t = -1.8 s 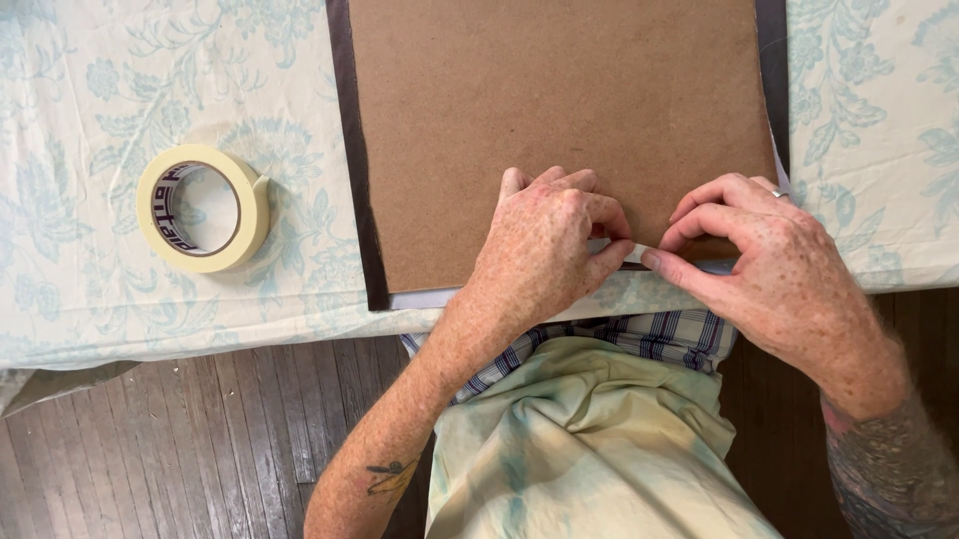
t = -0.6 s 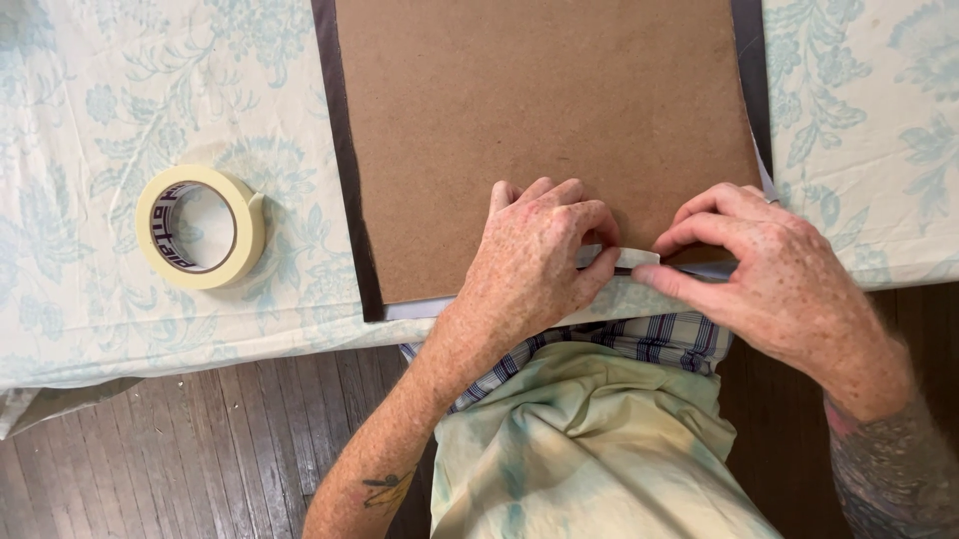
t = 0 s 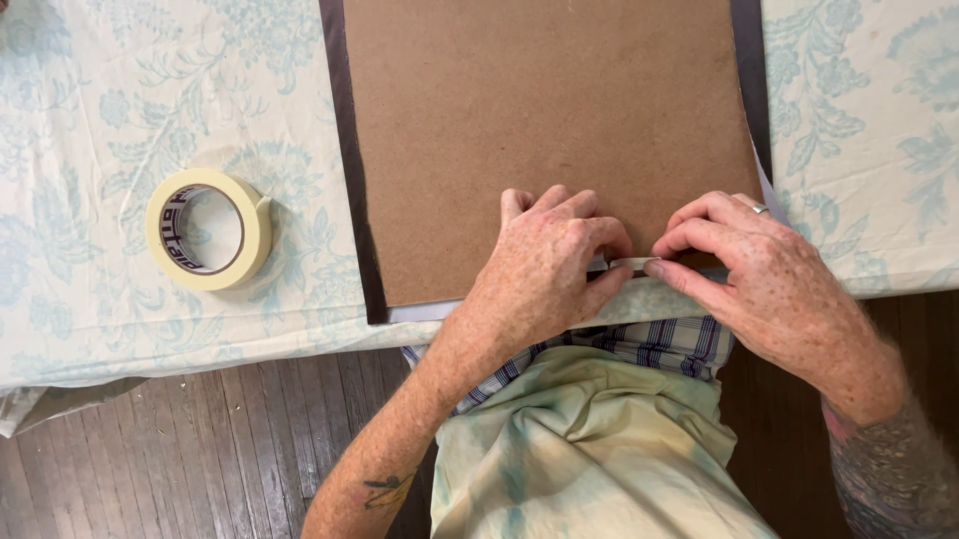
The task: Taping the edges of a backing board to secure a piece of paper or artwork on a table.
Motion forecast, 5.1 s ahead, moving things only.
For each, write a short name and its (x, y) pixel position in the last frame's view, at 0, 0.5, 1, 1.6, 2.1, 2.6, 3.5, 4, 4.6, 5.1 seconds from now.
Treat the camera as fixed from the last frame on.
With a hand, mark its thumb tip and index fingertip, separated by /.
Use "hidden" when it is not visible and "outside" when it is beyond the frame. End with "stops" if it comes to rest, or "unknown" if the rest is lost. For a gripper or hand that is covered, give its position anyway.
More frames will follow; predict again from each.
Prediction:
left hand: (628, 266)/(617, 265) (627, 259)/(614, 265) (626, 264)/(612, 261) (615, 259)/(602, 264) (615, 258)/(600, 264) (611, 256)/(598, 257) (603, 260)/(598, 269) (605, 256)/(587, 249) (598, 251)/(588, 249) (603, 262)/(591, 225)
right hand: (657, 270)/(664, 263) (650, 279)/(667, 260) (651, 265)/(666, 259) (648, 269)/(661, 262) (646, 264)/(662, 264) (645, 264)/(665, 264) (638, 264)/(668, 269) (634, 265)/(669, 270) (632, 264)/(672, 270) (639, 269)/(681, 260)

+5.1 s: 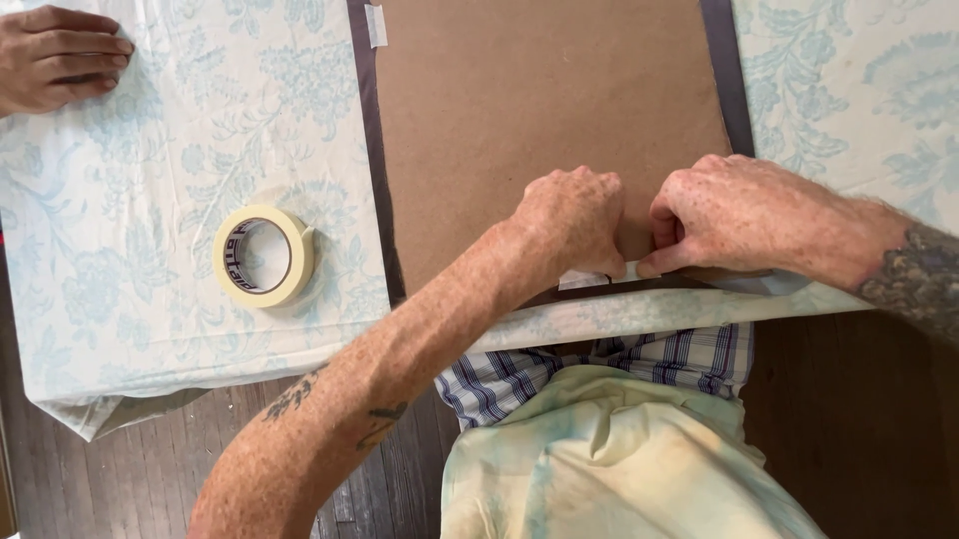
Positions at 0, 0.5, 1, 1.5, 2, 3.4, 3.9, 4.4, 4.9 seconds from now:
roll of masking tape: (262, 256) (262, 256) (262, 256) (262, 256) (262, 256) (272, 258) (408, 292) (337, 317) (323, 282)
left hand: (610, 272)/(598, 239) (602, 263)/(593, 241) (651, 340)/(630, 287) (654, 332)/(634, 283) (424, 316)/(380, 263) (308, 300)/(293, 264) (432, 356)/(409, 316) (374, 361)/(361, 293) (375, 304)/(379, 268)
right hand: (642, 277)/(682, 267) (660, 264)/(692, 259) (688, 305)/(641, 263) (686, 299)/(653, 257) (701, 280)/(671, 256) (720, 313)/(682, 270) (534, 326)/(523, 245) (405, 271)/(396, 268) (390, 263)/(418, 243)

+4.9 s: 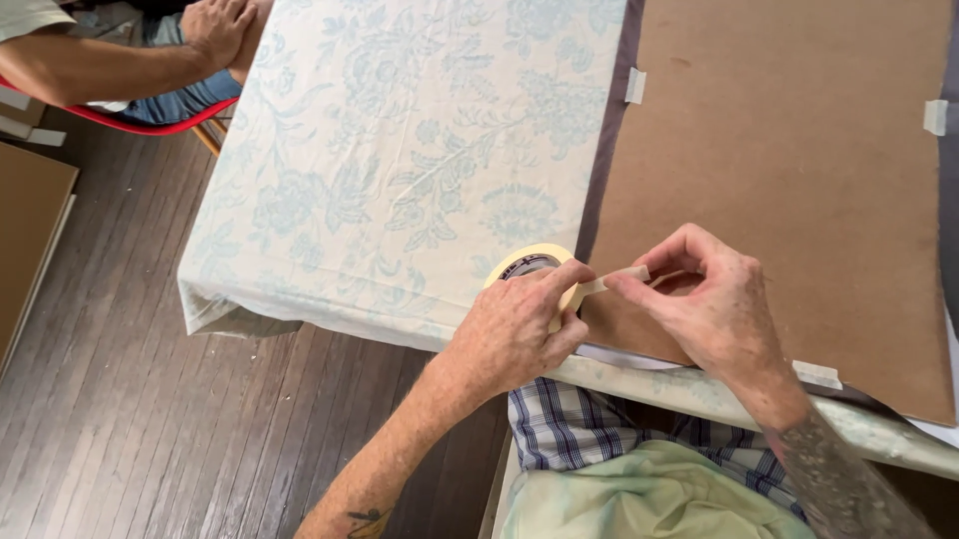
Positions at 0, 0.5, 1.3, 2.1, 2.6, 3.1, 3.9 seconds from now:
roll of masking tape: (532, 280) (530, 278) (539, 276) (485, 246) stops
strip of masking tape: (617, 279) (615, 282) (616, 286) (628, 474) (778, 375) (744, 353) (712, 358)
left hand: (573, 316)/(584, 286) (585, 298)/(595, 278) (598, 288)/(590, 298) (537, 265)/(536, 215) (680, 389)/(666, 366) (668, 360)/(666, 355) (662, 359)/(667, 354)
right hand: (607, 287)/(640, 279) (613, 289)/(606, 264) (615, 290)/(612, 288) (639, 476)/(616, 439) (798, 396)/(792, 367) (763, 366)/(762, 352) (714, 352)/(728, 354)

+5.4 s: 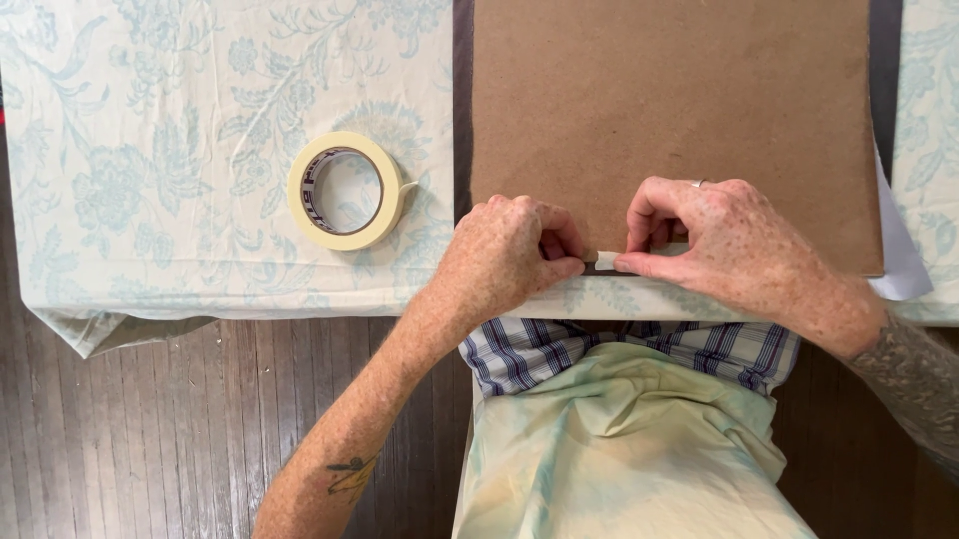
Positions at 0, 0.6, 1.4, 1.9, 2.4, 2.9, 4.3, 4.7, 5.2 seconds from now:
strip of masking tape: (607, 260) (611, 254) (621, 256) (619, 263) (629, 262) (622, 262) (611, 259) stops
left hand: (571, 269)/(572, 262) (571, 269)/(573, 262) (570, 269)/(580, 263) (589, 277)/(590, 270) (610, 266)/(602, 267) (602, 272)/(596, 266) (596, 248)/(579, 257) (590, 250)/(572, 250) (580, 254)/(581, 257)
right hand: (618, 264)/(642, 251) (614, 265)/(629, 241) (641, 265)/(637, 235) (644, 263)/(644, 259) (643, 270)/(639, 253) (636, 263)/(652, 265) (625, 267)/(653, 265) stops

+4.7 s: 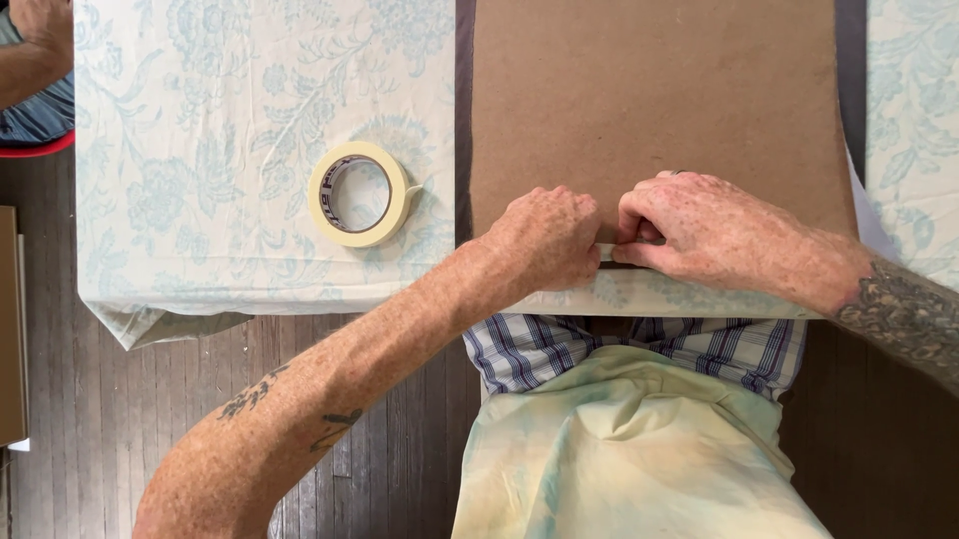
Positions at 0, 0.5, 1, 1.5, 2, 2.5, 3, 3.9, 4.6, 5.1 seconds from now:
strip of masking tape: (605, 252) (604, 255) (606, 253) (606, 253) (605, 254) (605, 255) (605, 253) (609, 258) (611, 258) (626, 256)
left hand: (586, 248)/(570, 248) (577, 251)/(578, 255) (591, 250)/(571, 248) (591, 247)/(571, 249) (594, 243)/(574, 251) (592, 244)/(573, 253) (593, 241)/(574, 249) (588, 257)/(568, 259) (591, 230)/(578, 227) (636, 323)/(616, 255)
right hand: (611, 252)/(638, 254) (616, 256)/(633, 259) (615, 259)/(633, 257) (612, 258)/(630, 253) (613, 255)/(637, 251) (610, 254)/(643, 250) (613, 256)/(640, 248) (632, 250)/(638, 239) (647, 234)/(644, 229) (668, 278)/(633, 244)

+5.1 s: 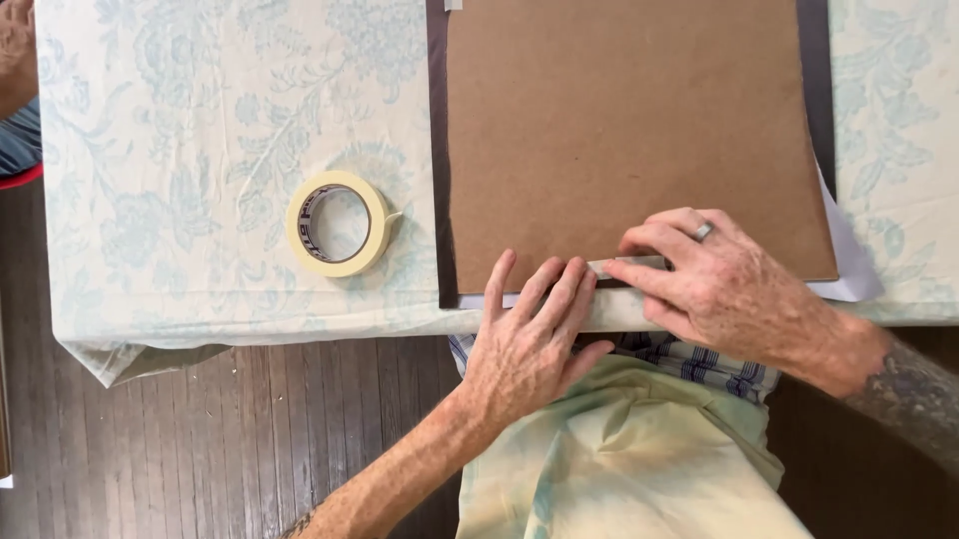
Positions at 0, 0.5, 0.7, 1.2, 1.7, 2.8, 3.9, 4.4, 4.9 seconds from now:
roll of masking tape: (337, 223) (337, 223) (337, 223) (337, 223) (317, 225) (328, 236) (300, 217) stops
strip of masking tape: (599, 269) (588, 270) (585, 271) (575, 273) hidden hidden (581, 266) stops
strip of masking tape: hidden hidden hidden hidden hidden (429, 208) (625, 256) (614, 251) (552, 238)
left hand: (612, 336)/(589, 270) (583, 335)/(560, 294) (585, 343)/(565, 303) (535, 339)/(513, 303) (372, 270)/(351, 230) (404, 227)/(411, 216) (379, 214)/(357, 171) (435, 295)/(436, 302) (445, 280)/(439, 283)
right hand: (642, 290)/(605, 258) (624, 288)/(591, 263) (630, 279)/(598, 257) (603, 281)/(578, 260) (442, 243)/(412, 192) (409, 221)/(404, 206) (597, 272)/(603, 216) (615, 267)/(615, 244) (562, 300)/(548, 229)

